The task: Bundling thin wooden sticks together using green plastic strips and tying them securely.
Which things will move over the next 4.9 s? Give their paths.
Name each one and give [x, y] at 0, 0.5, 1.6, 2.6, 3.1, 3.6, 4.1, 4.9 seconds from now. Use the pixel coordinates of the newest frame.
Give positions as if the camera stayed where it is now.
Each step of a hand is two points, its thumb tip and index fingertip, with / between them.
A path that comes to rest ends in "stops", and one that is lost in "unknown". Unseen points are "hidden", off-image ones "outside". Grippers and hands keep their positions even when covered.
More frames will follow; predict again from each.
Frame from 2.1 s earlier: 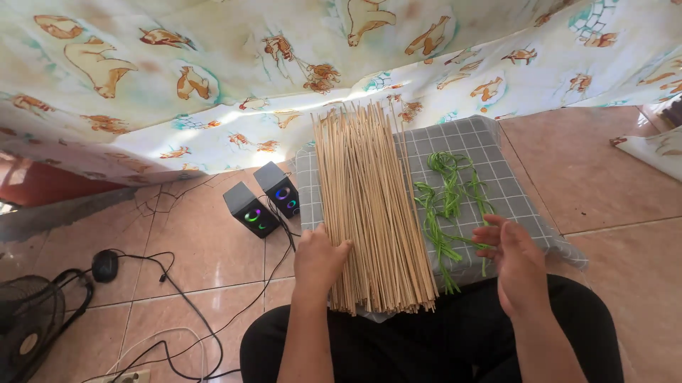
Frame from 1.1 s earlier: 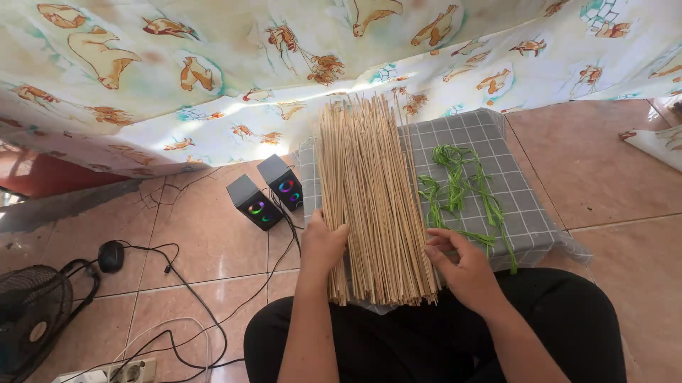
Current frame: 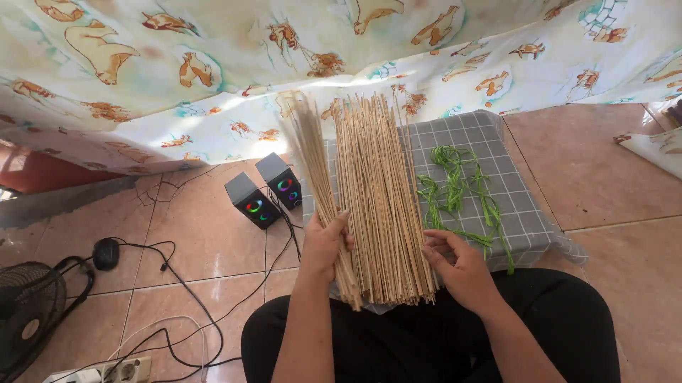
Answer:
bundle of thin wooden sticks: [321, 191] [313, 159] [321, 136] [502, 176] [389, 155] [300, 134] [311, 130] [308, 133]
small bunch of wooden sticks: hidden hidden hidden hidden hidden [420, 209] [423, 193] [428, 203]
left hand: [342, 213]/[341, 213] [358, 215]/[346, 211] [338, 198]/[330, 208] [415, 269]/[402, 255] [387, 238]/[386, 240] [344, 213]/[342, 212] [335, 196]/[337, 203] [357, 211]/[362, 222]
right hand: [427, 253]/[425, 236] [404, 271]/[407, 260] [420, 256]/[418, 247] [424, 216]/[456, 169] [446, 230]/[452, 234] [432, 267]/[437, 244] [445, 253]/[442, 231] [458, 267]/[445, 235]

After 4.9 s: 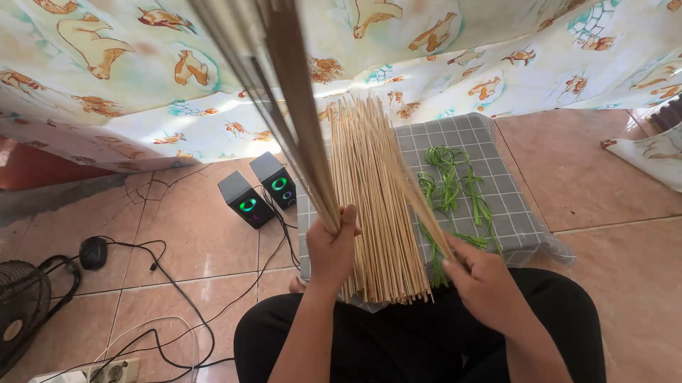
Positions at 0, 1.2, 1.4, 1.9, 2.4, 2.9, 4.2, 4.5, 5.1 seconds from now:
bundle of thin wooden sticks: [302, 133] [242, 177] [279, 174] [171, 191] [256, 140] [216, 148] [269, 158] [212, 139] [324, 137]
left hand: [350, 212]/[355, 222] [345, 224]/[342, 222] [371, 229]/[369, 228] [303, 205]/[300, 207] [324, 199]/[324, 204] [323, 205]/[324, 208] [357, 220]/[348, 214] [336, 215]/[329, 213] [333, 203]/[327, 206]
right hand: [449, 268]/[437, 236] [426, 260]/[390, 251] [447, 259]/[397, 254] [433, 255]/[441, 255] [439, 264]/[437, 246] [454, 280]/[436, 254] [384, 277]/[373, 260] [397, 263]/[389, 247] [468, 227]/[463, 218]

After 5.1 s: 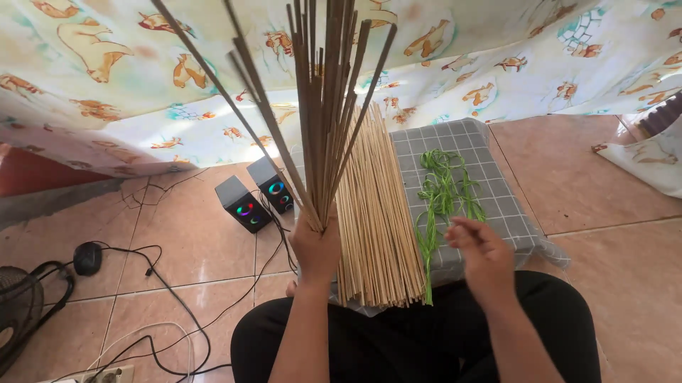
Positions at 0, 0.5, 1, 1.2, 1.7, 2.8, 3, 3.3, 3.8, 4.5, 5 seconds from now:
bundle of thin wooden sticks: [320, 138] [307, 127] [352, 135] [387, 130] [356, 125] [222, 137] [159, 150] [136, 186] [197, 137] [231, 145] [237, 151]
green plastic strip: hidden hidden [447, 198] [438, 195] [425, 187] [450, 200] [466, 204] [481, 215] [461, 254] [453, 262] [465, 275]
left hand: [330, 204]/[324, 207] [337, 199]/[333, 208] [383, 210]/[379, 206] [411, 212]/[400, 216] [381, 204]/[381, 205] [321, 197]/[317, 196] [293, 194]/[290, 195] [264, 195]/[259, 196] [319, 192]/[316, 194] [333, 210]/[330, 194] [340, 217]/[347, 233]
right hand: [465, 226]/[459, 218] [452, 200]/[456, 195] [450, 181]/[454, 175] [444, 190]/[442, 181] [476, 179]/[470, 168] [584, 215]/[583, 205] [634, 226]/[629, 221] unknown

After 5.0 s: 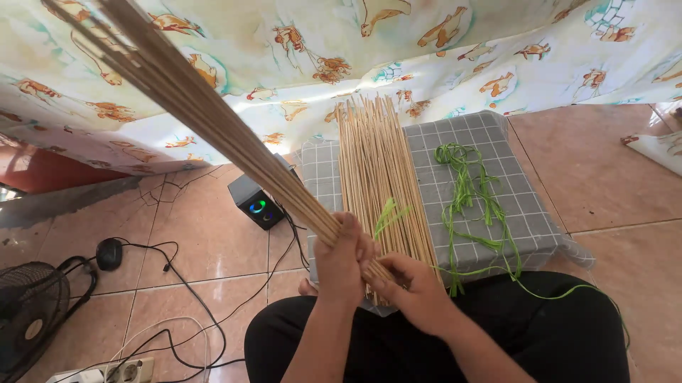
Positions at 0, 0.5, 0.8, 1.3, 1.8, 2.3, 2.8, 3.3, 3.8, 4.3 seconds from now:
bundle of thin wooden sticks: [247, 154] [299, 152] [289, 225] [276, 289] [310, 325] [300, 305] [191, 251] [255, 307] [264, 289] [288, 313]
green plastic strip: [480, 279] [489, 274] [484, 266] [466, 268] [376, 255] [360, 240] [404, 264] [421, 287] [431, 322] [413, 283]
left hand: [350, 220]/[357, 235] [400, 249]/[327, 207] [385, 312]/[392, 264] [375, 296]/[363, 276] [419, 329]/[424, 248] [373, 282]/[386, 262] [351, 250]/[349, 251] [377, 300]/[365, 297] [400, 292]/[388, 302] [380, 286]/[373, 291]
right hand: [378, 289]/[371, 275] [394, 293]/[406, 299] [402, 305]/[403, 282] [463, 255]/[463, 201] [415, 285]/[406, 272] [403, 287]/[390, 257] [444, 296]/[443, 291] [399, 296]/[390, 298] [468, 315]/[449, 301] [406, 350]/[401, 350]

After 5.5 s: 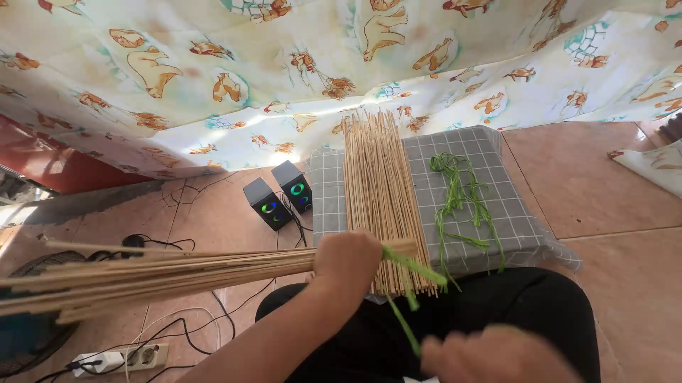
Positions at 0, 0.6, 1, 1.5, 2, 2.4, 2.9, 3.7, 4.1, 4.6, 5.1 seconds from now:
bundle of thin wooden sticks: [240, 268] [295, 285] [273, 265] [268, 277] [303, 301] [261, 276] [250, 293] [305, 347] [351, 316] [390, 308] [388, 297]
green plastic strip: [396, 261] [397, 250] [414, 288] [410, 265] [445, 309] [424, 296] [392, 254] [404, 337] [378, 267] [403, 276] [403, 252]
left hand: [355, 260]/[350, 258] [368, 258]/[361, 263] [387, 274]/[380, 282] [373, 260]/[370, 264] [411, 295]/[404, 289] [394, 294]/[387, 304] [362, 258]/[354, 264] [427, 361]/[405, 321] [392, 271]/[394, 286] [399, 250]/[414, 273] [402, 235]/[399, 233]
right hand: [448, 349]/[434, 335] [402, 322]/[395, 321] [467, 289]/[465, 270] [431, 366]/[427, 361] [425, 305]/[408, 285] [510, 347]/[481, 322] [408, 351]/[412, 342] [401, 309]/[397, 319] [440, 306]/[433, 321] [421, 273]/[415, 281] [433, 251]/[414, 246]

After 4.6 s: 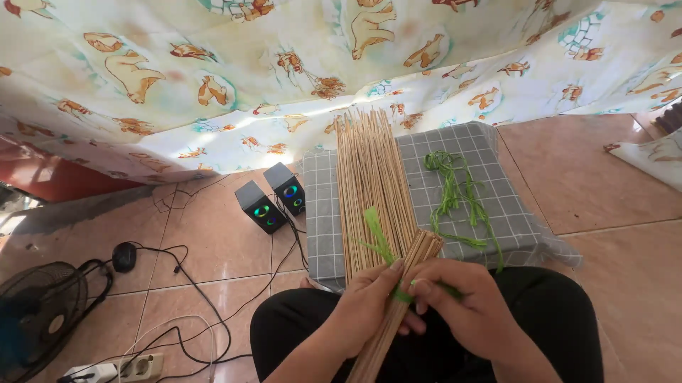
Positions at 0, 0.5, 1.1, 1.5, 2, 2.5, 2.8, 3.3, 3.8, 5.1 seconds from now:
bundle of thin wooden sticks: [389, 324] [387, 309] [390, 313] [394, 310] [391, 307] [393, 310] [396, 312] [393, 309] [391, 310] [385, 312]
green plastic strip: [402, 289] [402, 261] [412, 264] [416, 274] [407, 262] [413, 256] [413, 253] [412, 251] [404, 256] [398, 261]
left hand: [397, 261]/[414, 286] [400, 245]/[398, 243] [415, 266]/[416, 250] [400, 254]/[400, 251] [399, 250]/[413, 251] [412, 260]/[413, 252] [410, 257]/[414, 239] [403, 253]/[406, 241] [407, 263]/[408, 261] [383, 235]/[383, 226]
right hand: [421, 287]/[414, 296] [432, 260]/[414, 255] [405, 275]/[404, 254] [420, 268]/[407, 251] [421, 268]/[410, 247] [421, 251]/[415, 245] [421, 247]/[415, 241] [427, 251]/[435, 231] [419, 256]/[421, 247] [426, 273]/[436, 283]

